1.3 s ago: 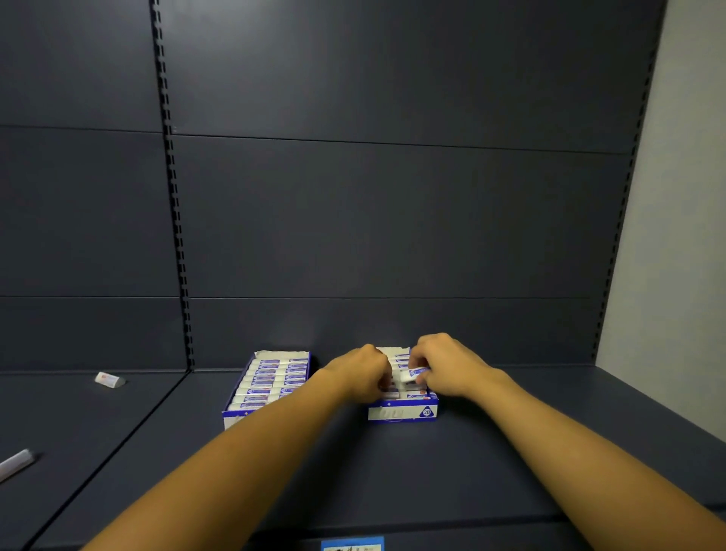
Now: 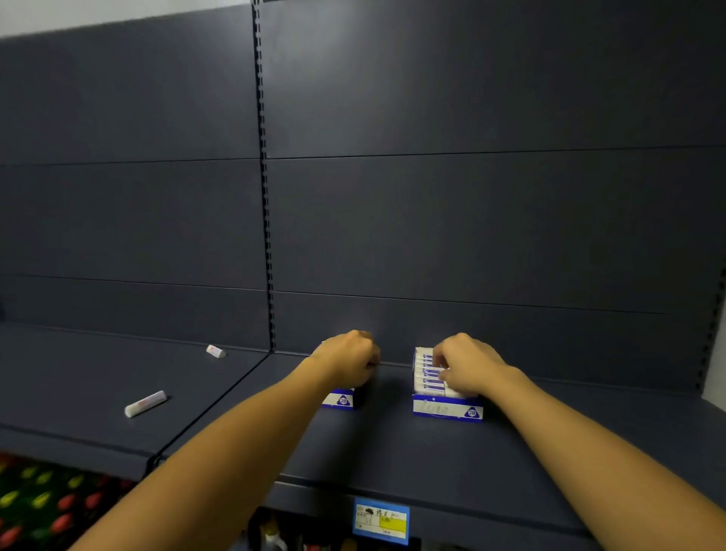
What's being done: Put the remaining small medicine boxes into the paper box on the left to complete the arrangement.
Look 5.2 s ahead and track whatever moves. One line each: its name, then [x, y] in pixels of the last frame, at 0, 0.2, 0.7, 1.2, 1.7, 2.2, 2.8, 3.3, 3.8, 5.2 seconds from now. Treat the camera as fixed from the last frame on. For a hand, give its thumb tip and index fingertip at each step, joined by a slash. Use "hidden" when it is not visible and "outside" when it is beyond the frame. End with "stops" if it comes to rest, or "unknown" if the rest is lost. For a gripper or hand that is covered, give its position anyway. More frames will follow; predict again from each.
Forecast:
small white and blue medicine box: [145, 403] [145, 403] [145, 403] [145, 403] [149, 400] [160, 360] [146, 352] [122, 355] [177, 334] [342, 425]
small white and blue medicine box: [216, 351] [216, 351] [216, 351] [216, 351] [216, 351] [216, 351] [215, 351] [214, 352] [240, 334] [432, 478]
left hand: [370, 364]/[374, 358] [333, 362]/[338, 353] [204, 379]/[218, 373] [128, 398]/[136, 389] [152, 398]/[133, 399] [161, 359]/[151, 360] [139, 360]/[145, 350] [115, 362]/[122, 354] [169, 338]/[176, 331] [334, 426]/[337, 419]
right hand: [442, 374]/[436, 364] [418, 366]/[408, 360] [332, 376]/[323, 372] [244, 388]/[241, 384] [233, 369]/[231, 368] [239, 343]/[235, 344] [209, 345]/[220, 347] [211, 349]/[213, 350] [229, 338]/[228, 331] [422, 495]/[421, 477]

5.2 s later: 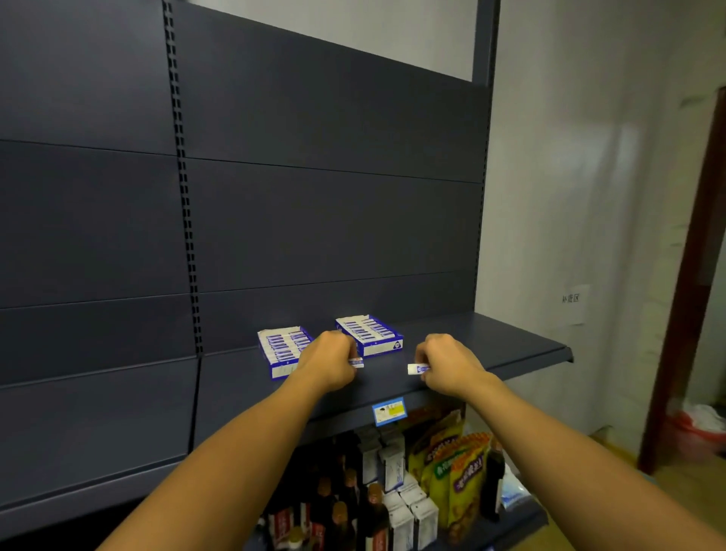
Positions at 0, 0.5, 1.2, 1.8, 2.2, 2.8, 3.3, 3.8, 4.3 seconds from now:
small white and blue medicine box: [356, 362] [361, 351] [363, 330] [373, 337] [375, 339] hidden hidden hidden hidden
small white and blue medicine box: [419, 368] [416, 360] [399, 326] [388, 323] [383, 326] [382, 333] [385, 338] hidden hidden
left hand: [350, 366]/[352, 360] [360, 354]/[358, 346] [361, 332]/[360, 327] [373, 337]/[370, 332] [373, 338]/[371, 335] [370, 339]/[370, 335] [370, 338]/[369, 334] [366, 334]/[365, 331] [344, 321]/[339, 314]
right hand: [423, 373]/[419, 366] [417, 363]/[416, 353] [400, 330]/[397, 325] [392, 328]/[389, 323] [389, 332]/[385, 324] [390, 337]/[386, 330] [393, 336]/[389, 335] [389, 336]/[386, 335] [393, 315]/[385, 303]

